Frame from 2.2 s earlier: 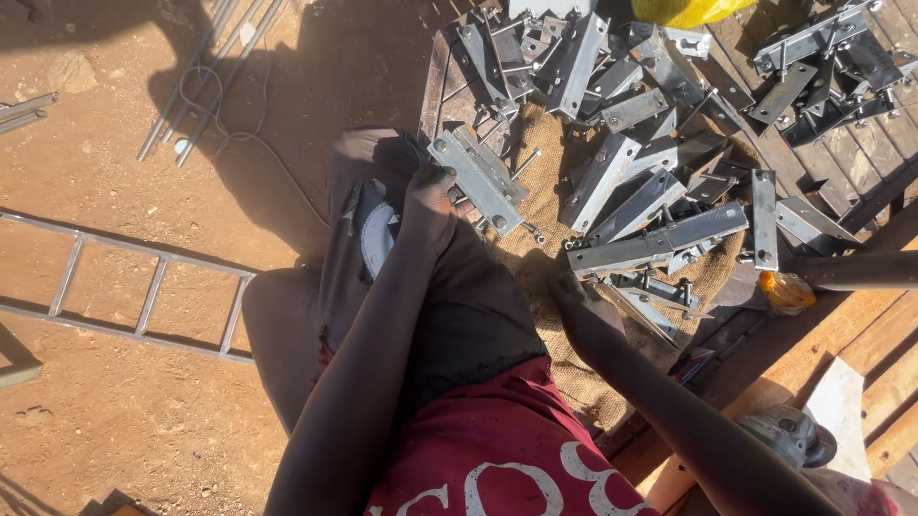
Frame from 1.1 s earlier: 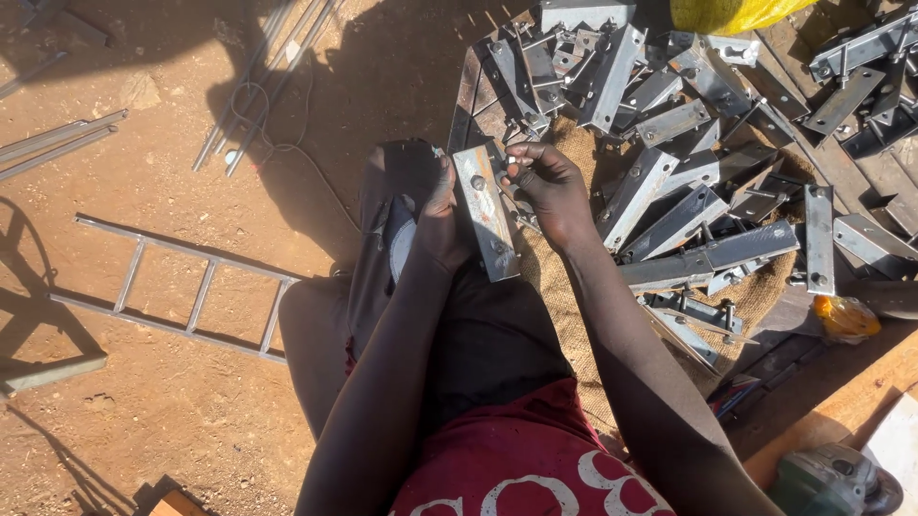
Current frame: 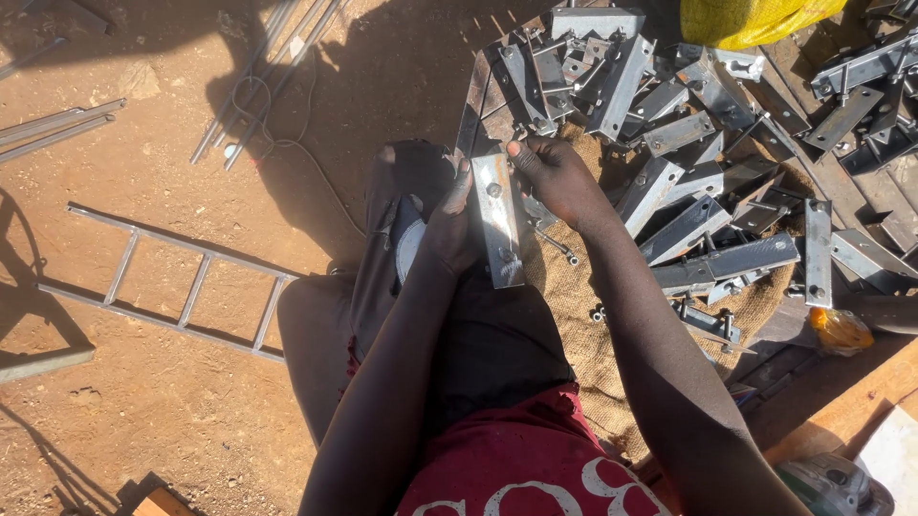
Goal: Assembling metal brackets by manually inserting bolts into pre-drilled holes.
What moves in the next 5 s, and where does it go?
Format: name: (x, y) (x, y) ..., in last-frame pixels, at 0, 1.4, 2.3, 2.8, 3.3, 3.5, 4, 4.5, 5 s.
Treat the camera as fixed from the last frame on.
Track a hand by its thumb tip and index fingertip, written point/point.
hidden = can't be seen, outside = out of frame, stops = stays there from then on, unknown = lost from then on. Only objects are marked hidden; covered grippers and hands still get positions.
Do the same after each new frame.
steel angle bracket with bolts: (498, 219) (500, 216) (492, 201) (481, 197) (528, 188) (527, 200) (497, 197) (492, 205) (490, 209)
left hand: (479, 157)/(509, 156) (476, 157)/(511, 157) (457, 147)/(482, 154) (458, 152)/(482, 165) (501, 171)/(491, 168) (516, 166)/(517, 135) (487, 138)/(490, 132) (455, 143)/(485, 154) (457, 154)/(489, 158)
right hand: (511, 141)/(511, 168) (532, 155)/(506, 143) (525, 244)/(518, 245) (497, 241)/(506, 228) (564, 169)/(560, 182) (552, 152)/(548, 179) (540, 131)/(528, 146) (560, 174)/(546, 170) (519, 159)/(523, 149)

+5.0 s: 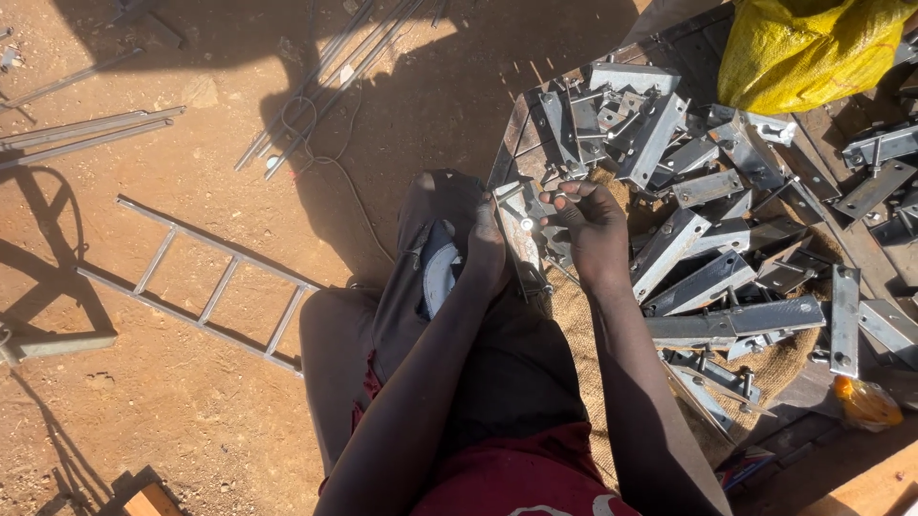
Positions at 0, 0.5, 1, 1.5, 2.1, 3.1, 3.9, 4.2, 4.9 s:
left hand: (496, 186)/(524, 193) (501, 193)/(513, 193) (513, 193)/(524, 191) (515, 191)/(528, 188) (512, 190)/(530, 187) (510, 190)/(519, 188) (502, 203)/(504, 196) (499, 203)/(502, 196) (500, 197)/(508, 185)
right hand: (554, 197)/(558, 188) (522, 192)/(532, 188) (528, 191)/(530, 174) (534, 191)/(531, 178) (534, 194)/(528, 178) (544, 199)/(550, 158) (572, 186)/(568, 165) (569, 185)/(567, 160) (553, 195)/(550, 172)

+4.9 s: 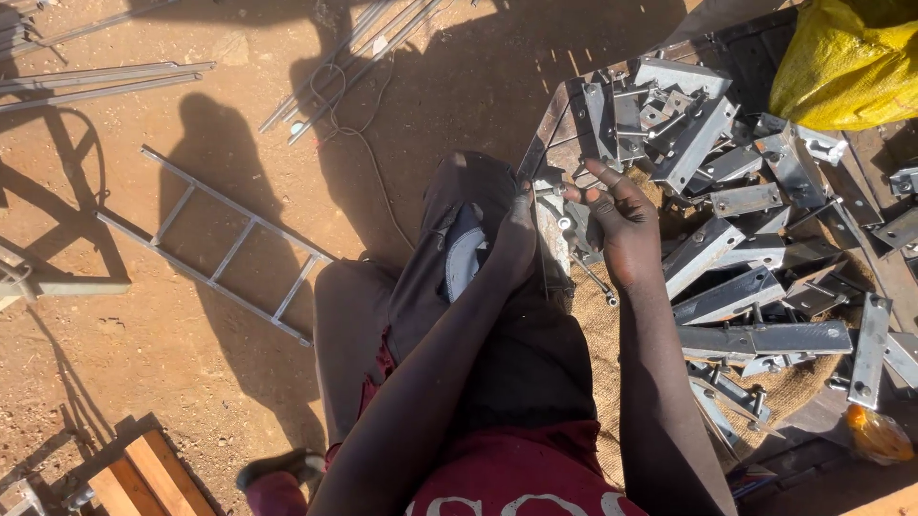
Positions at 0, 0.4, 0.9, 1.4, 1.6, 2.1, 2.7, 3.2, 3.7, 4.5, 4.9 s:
steel angle bracket with bolts: (552, 236) (543, 217) (589, 173) stops
steel angle bracket with bolts: (700, 255) (700, 255) (700, 255) (703, 262) (686, 243) (636, 240) (634, 246) (636, 257) (611, 244) (660, 203) (660, 200)
dark steel angle bracket: (802, 338) (802, 338) (802, 338) (802, 338) (802, 338) (802, 338) (795, 336) (803, 339) (781, 327) stops
steel angle bracket with bolts: (714, 341) (714, 341) (714, 341) (714, 341) (714, 341) (714, 341) (688, 338) (713, 353) (786, 371) stops
yellow woven sack: (846, 63) (846, 63) (846, 63) (846, 63) (846, 63) hidden hidden hidden hidden (910, 43) (882, 34)
left hand: (539, 185)/(545, 174) (552, 158)/(553, 182) (527, 171)/(532, 176) (554, 182)/(563, 186) (619, 233)/(612, 209) (620, 231)/(618, 228) (632, 225)/(605, 225) (635, 226)/(605, 224) (604, 231)/(592, 223) (627, 210)/(624, 228) (625, 208)/(620, 221)
right hand: (592, 189)/(591, 165) (547, 249)/(552, 246) (656, 186)/(662, 177) (698, 233)/(723, 232) (694, 220)/(707, 215) (856, 303)/(848, 302) (736, 330)/(776, 366) (780, 353)/(790, 362) (857, 349)/(869, 344) (885, 87)/(889, 81) (878, 68)/(877, 32)

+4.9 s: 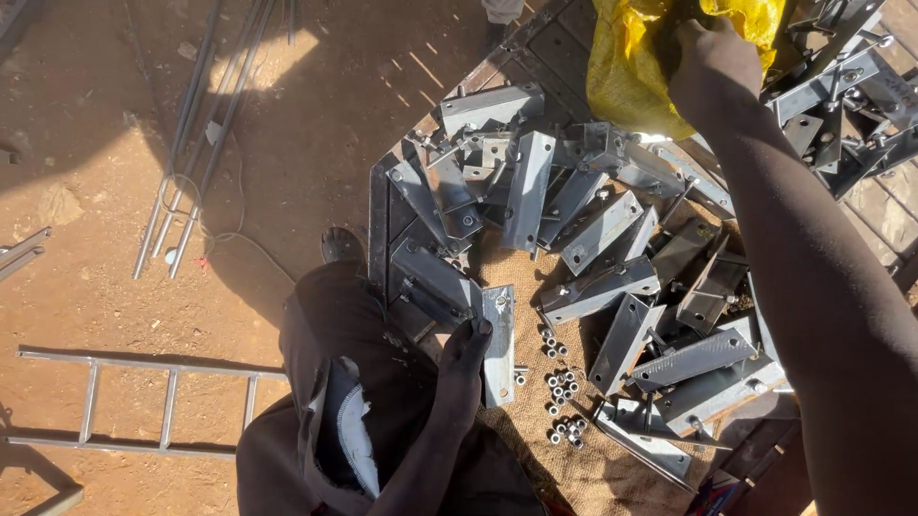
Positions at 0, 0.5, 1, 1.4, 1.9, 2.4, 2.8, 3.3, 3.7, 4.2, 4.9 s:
steel angle bracket with bolts: (498, 345) (508, 354) (509, 364) (509, 366) (507, 354) (505, 341) (502, 337) (499, 333) (503, 343) (483, 346) (437, 397)
yellow woven sack: (667, 64) (690, 72) (698, 50) (696, 71) (700, 79) (679, 83) (660, 92) (684, 83) (716, 70) (651, 142) (651, 142)
handful of dark bolts: hidden hidden hidden hidden hidden hidden hidden hidden hidden (674, 173) outside
left hand: (486, 327)/(490, 338) (494, 333)/(492, 326) (499, 341)/(504, 331) (499, 345)/(505, 352) (496, 332)/(503, 342) (492, 320)/(502, 316) (490, 309)/(489, 306) (487, 314)/(487, 310) (496, 311)/(489, 303) (463, 325)/(477, 328) (417, 349)/(437, 339)
right hand: (691, 73)/(676, 34) (694, 65)/(696, 32) (670, 60)/(693, 70) (682, 49)/(695, 25) (686, 52)/(681, 61) (688, 94)/(656, 76) (662, 131)/(647, 108) (668, 113)/(671, 97) (674, 66)/(682, 63) (723, 39)/(739, 21) (536, 393)/(548, 368)

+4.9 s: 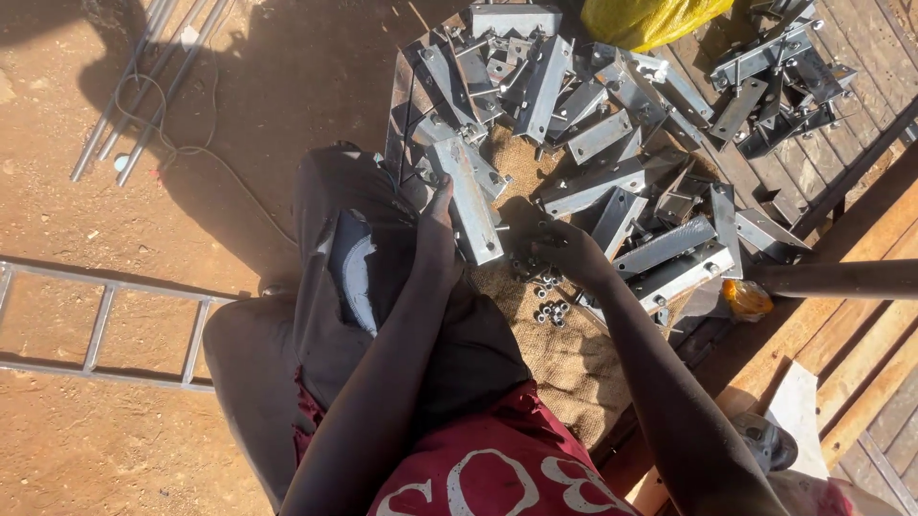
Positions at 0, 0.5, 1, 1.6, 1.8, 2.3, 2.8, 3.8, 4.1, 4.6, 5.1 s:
steel angle bracket with bolts: (469, 199) (474, 204) (477, 209) (475, 210) (470, 208) (458, 207) (465, 193) (476, 233) (468, 226) (478, 229) (483, 233)
handful of dark bolts: (528, 258) (566, 308) stops
dark steel bolt: hidden hidden (510, 169) (486, 158) (475, 157) (439, 155) (463, 160) (478, 185) (462, 178) (485, 183) (492, 188)
dark steel bolt: hidden hidden hidden hidden hidden (523, 217) (509, 240) (480, 287) stops
small silver nut: hidden hidden hidden hidden hidden hidden hidden hidden (517, 211) (518, 188) (515, 194)
left hand: (460, 145)/(454, 177) (461, 188)/(454, 188) (469, 184)/(461, 183) (475, 182)/(474, 181) (446, 170)/(460, 178) (454, 168)/(460, 168) (486, 174)/(467, 179) (457, 179)/(456, 181) (438, 168)/(441, 170) (466, 181)/(462, 173) (473, 184)/(478, 186)
right hand: (525, 250)/(533, 236) (557, 227)/(555, 220) (518, 174)/(513, 162) (496, 166)/(504, 141) (526, 227)/(526, 232) (531, 237)/(531, 221) (485, 272)/(483, 239) (506, 221)/(509, 218) (515, 211)/(516, 205) (509, 195)/(515, 184) (514, 195)/(516, 190)

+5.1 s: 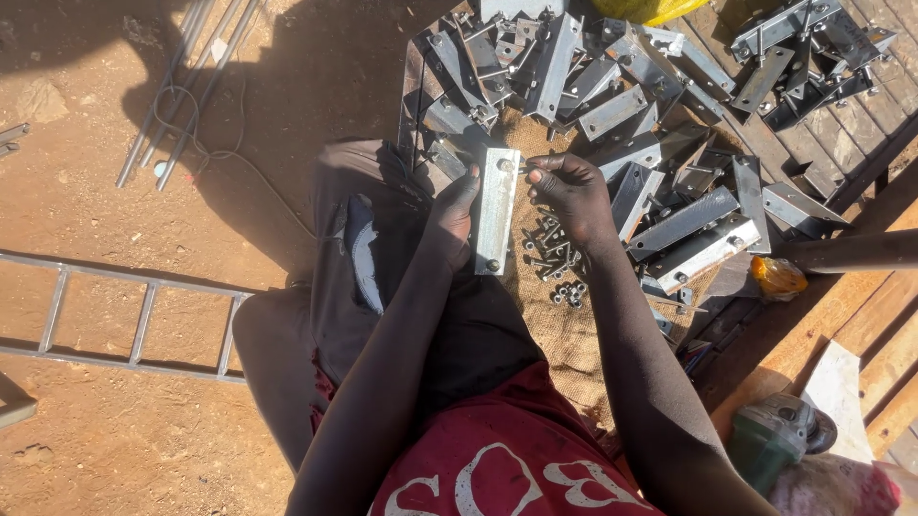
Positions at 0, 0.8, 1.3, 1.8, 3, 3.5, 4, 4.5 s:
steel angle bracket with bolts: (496, 211) (490, 206) (490, 203) (466, 191) (458, 194) (455, 196) stops
dark steel bolt: (505, 165) (494, 156) (490, 153) (447, 142) (433, 146) (429, 146) (417, 150) (420, 146)
dark steel bolt: (492, 265) (497, 261) (497, 259) (492, 234) (480, 236) (477, 238) (470, 234) (470, 234)
left hand: (486, 160)/(491, 163) (486, 140)/(486, 143) (481, 141)/(481, 153) (429, 161)/(437, 176) (429, 163)/(443, 181) (433, 158)/(452, 167) (423, 163)/(439, 172) (423, 167)/(436, 178)
right hand: (528, 171)/(530, 167) (545, 173)/(548, 139) (541, 173)/(549, 138) (570, 281)/(574, 281) (511, 242)/(515, 229) (508, 230)/(508, 229) (528, 238)/(517, 216) (540, 234)/(533, 210)

